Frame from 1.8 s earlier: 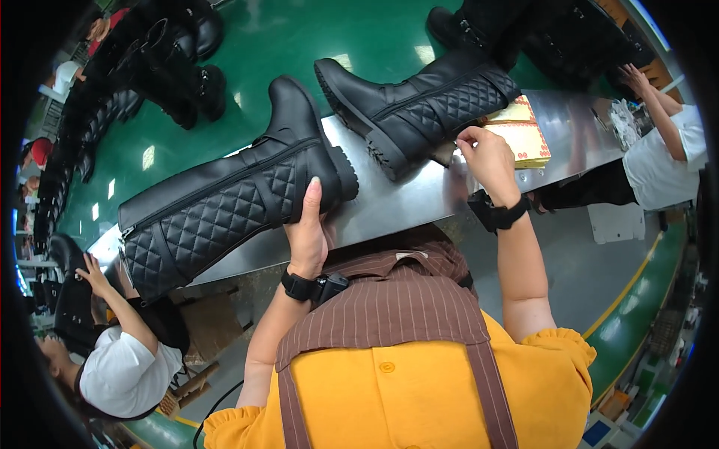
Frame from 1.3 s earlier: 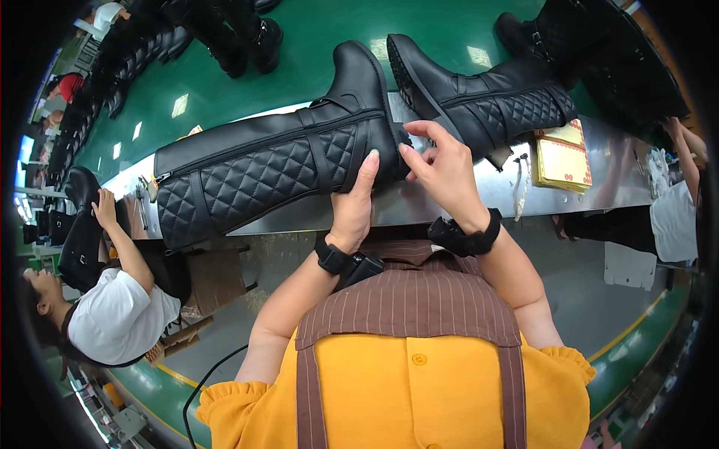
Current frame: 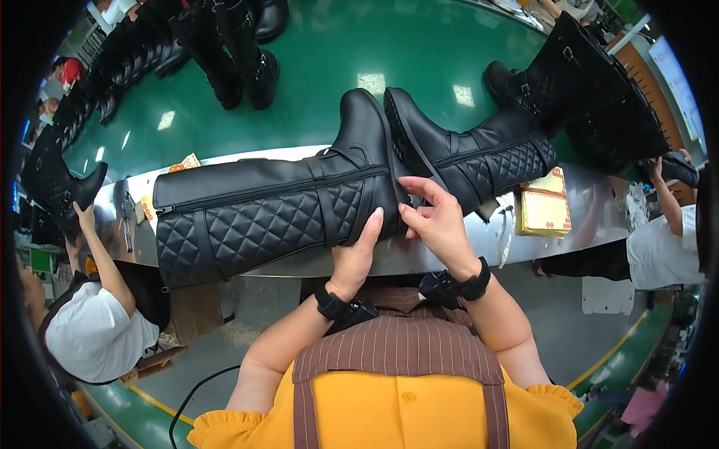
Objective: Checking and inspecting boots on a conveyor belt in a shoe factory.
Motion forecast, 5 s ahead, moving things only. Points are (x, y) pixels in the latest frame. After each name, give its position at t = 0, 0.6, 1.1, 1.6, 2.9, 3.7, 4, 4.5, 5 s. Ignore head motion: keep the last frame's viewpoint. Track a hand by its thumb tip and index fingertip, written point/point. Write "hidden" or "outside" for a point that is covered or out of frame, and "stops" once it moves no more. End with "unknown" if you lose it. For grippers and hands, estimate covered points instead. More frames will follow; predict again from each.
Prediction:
black quilted tall boot: (286, 204) (283, 208) (285, 210) (293, 248) (246, 176) (249, 223) (282, 226) (521, 158) (503, 233)
black quilted tall boot: (472, 155) (472, 155) (472, 155) (472, 155) (516, 140) (331, 248) (374, 229) hidden hidden
left hand: (377, 213)/(375, 198) (379, 212)/(379, 200) (380, 219)/(377, 202) (396, 285)/(396, 257) (365, 221)/(348, 202) (361, 247)/(348, 219) (376, 240)/(368, 190) (385, 148)/(368, 119) (358, 138)/(405, 141)
right hand: (401, 208)/(402, 184) (404, 213)/(406, 183) (408, 218)/(417, 173) (495, 135)/(509, 93) (446, 211)/(462, 188) (424, 167)/(441, 125) (463, 160)/(431, 128) unknown

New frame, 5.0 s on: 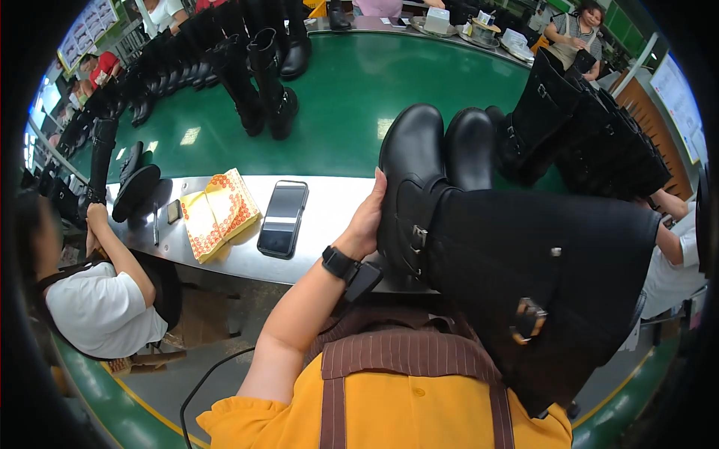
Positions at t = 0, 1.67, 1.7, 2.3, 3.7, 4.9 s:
black quilted tall boot: (500, 258) (369, 93) (369, 93) (369, 78) (376, 98) (360, 80)
black quilted tall boot: hidden (437, 91) (437, 91) (442, 79) (450, 98) (448, 80)
left hand: (380, 172)/(418, 178) (332, 147)/(358, 141) (332, 147)/(359, 142) (336, 152)/(361, 145) (340, 148)/(366, 144) (332, 154)/(341, 142)

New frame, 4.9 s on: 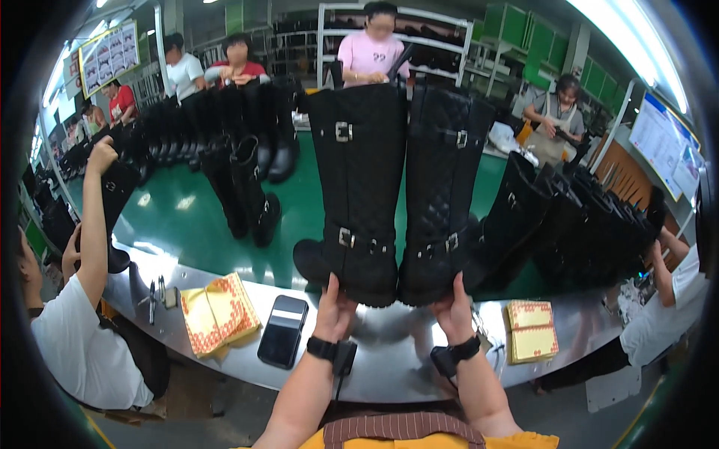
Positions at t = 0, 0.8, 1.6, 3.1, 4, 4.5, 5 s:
black quilted tall boot: (359, 202) (363, 199) (346, 204) (402, 248) (411, 243) (400, 244) (414, 268)
black quilted tall boot: (440, 202) (454, 203) (425, 221) (468, 280) (468, 280) (468, 280) (455, 308)
left hand: (331, 275)/(339, 261) (335, 283)/(347, 265) (319, 276)/(351, 267) (356, 279)/(390, 282) (355, 278)/(399, 280) (352, 280)/(386, 281) (363, 283)/(387, 278)
right hand: (459, 272)/(441, 268) (464, 280)/(444, 267) (452, 286)/(433, 278) (531, 310)/(534, 308) (511, 164)/(507, 166) (509, 260)/(530, 175) (506, 296)/(498, 200)

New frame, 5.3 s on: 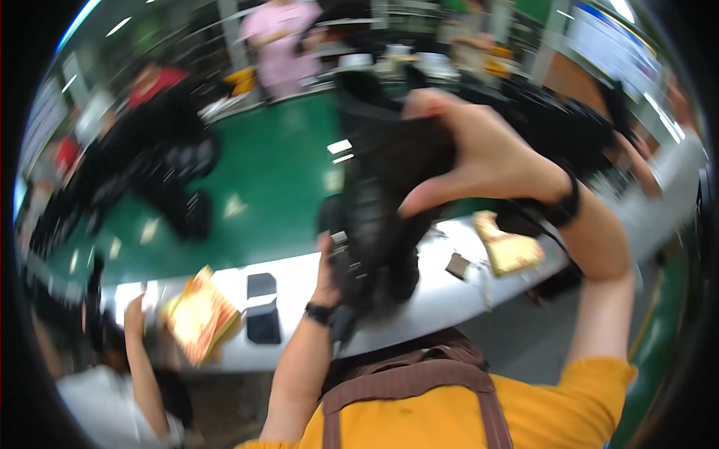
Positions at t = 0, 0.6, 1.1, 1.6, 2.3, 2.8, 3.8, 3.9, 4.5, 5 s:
black quilted tall boot: (365, 202) (296, 87) (299, 96) (318, 89) stops
black quilted tall boot: (407, 241) (332, 96) (324, 100) (349, 93) stops
black quilted tall boot: (396, 147) (396, 147) (396, 147) (396, 147) (409, 131) (286, 234) (284, 232) (283, 231) stops
black quilted tall boot: (467, 145) (467, 145) (467, 145) (467, 145) (430, 145) (415, 196) stops
yellow stack of red sticker sheets: (508, 245) (508, 245) (508, 245) (508, 245) (508, 245) (506, 243) (551, 230) stops
bunch of small metal tools and cleaning block: (458, 258) (458, 258) (458, 258) (458, 258) (458, 258) (458, 258) (457, 258) (457, 258) (466, 260) (521, 246)
left hand: (320, 235)/(361, 230) (319, 242)/(339, 236) (328, 247)/(345, 244) (326, 244)/(341, 240) (333, 235)/(331, 222) (315, 261)/(320, 252) (320, 270)/(324, 259) (320, 271)/(323, 260) (314, 267)/(322, 259) (314, 266)/(316, 257)
right hand: (420, 208)/(399, 114) (315, 41)/(329, 19) (309, 73)/(306, 48) (462, 122)/(456, 82) (424, 69)/(431, 66) (491, 242)/(481, 220) (432, 239)/(421, 213) (431, 240)/(419, 216) (466, 250)/(468, 244) (515, 240)/(518, 229)

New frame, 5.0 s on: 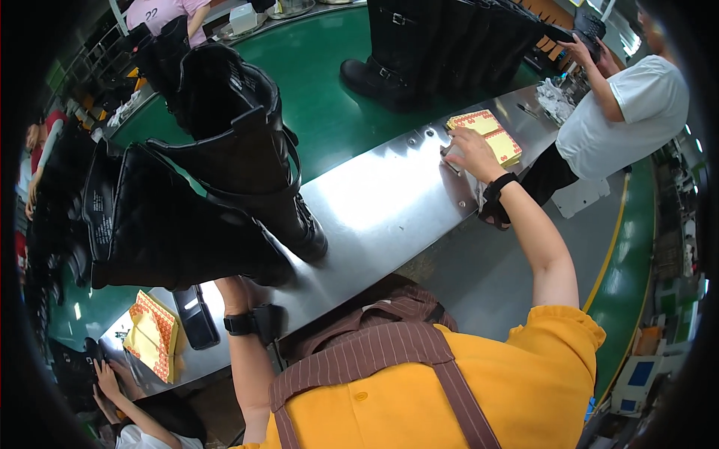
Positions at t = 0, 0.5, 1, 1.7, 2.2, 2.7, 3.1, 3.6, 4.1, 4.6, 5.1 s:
black quilted tall boot: (180, 230) (199, 208) (169, 228) (122, 287) (160, 276) (177, 269) (192, 268) (194, 262) (189, 263) (211, 207) (187, 215)
black quilted tall boot: (253, 157) (253, 157) (350, 108) (417, 137) stops
left hand: (224, 252)/(224, 241) (198, 275)/(199, 241) (256, 277)/(227, 256) (157, 288)/(43, 259) (211, 395)/(192, 370) (217, 400)/(216, 371) (225, 401)/(229, 366) (244, 392)/(242, 352) (232, 379)/(235, 341) (164, 216)/(57, 303) (220, 241)/(214, 238)
right hand: (448, 160)/(449, 146) (410, 178)/(408, 136) (348, 182)/(352, 165) (347, 245)/(338, 219) (223, 169)/(221, 180) (246, 167)/(238, 182) (257, 161)/(252, 171) (260, 311)/(259, 292) (353, 210)/(332, 176) (291, 195)/(274, 177) (288, 255)/(294, 250)

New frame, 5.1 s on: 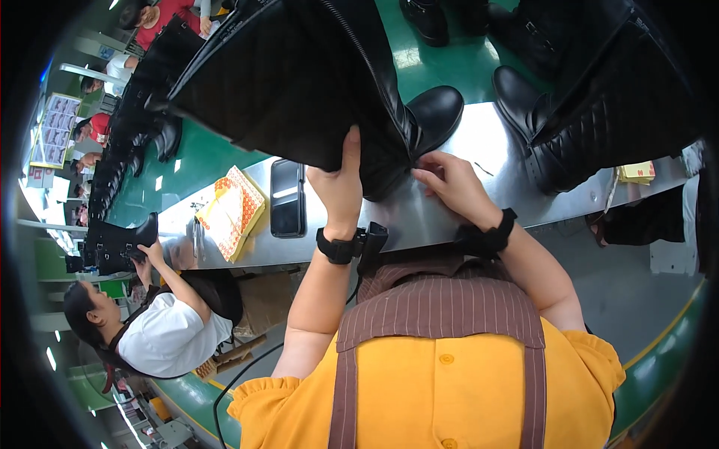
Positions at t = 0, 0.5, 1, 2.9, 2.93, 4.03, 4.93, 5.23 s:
black quilted tall boot: (320, 95) (320, 84) (331, 93) (319, 101) (319, 101) (319, 101) (319, 101) (312, 114)
black quilted tall boot: (601, 112) (601, 112) (601, 112) (572, 94) (571, 93) (597, 101) (597, 101) (581, 91)
left hand: (353, 130)/(345, 126) (388, 181)/(348, 151) (405, 184)/(359, 160) (323, 227)/(289, 232) (302, 223)/(272, 226) (207, 69)/(208, 19) (229, 195)/(235, 133) (397, 203)/(381, 167)
right hand: (417, 172)/(423, 169) (396, 148)/(406, 174) (459, 149)/(463, 141) (537, 191)/(541, 162) (538, 191)/(542, 161) (654, 122)/(645, 99) (631, 134)/(620, 97) (535, 201)/(536, 162)

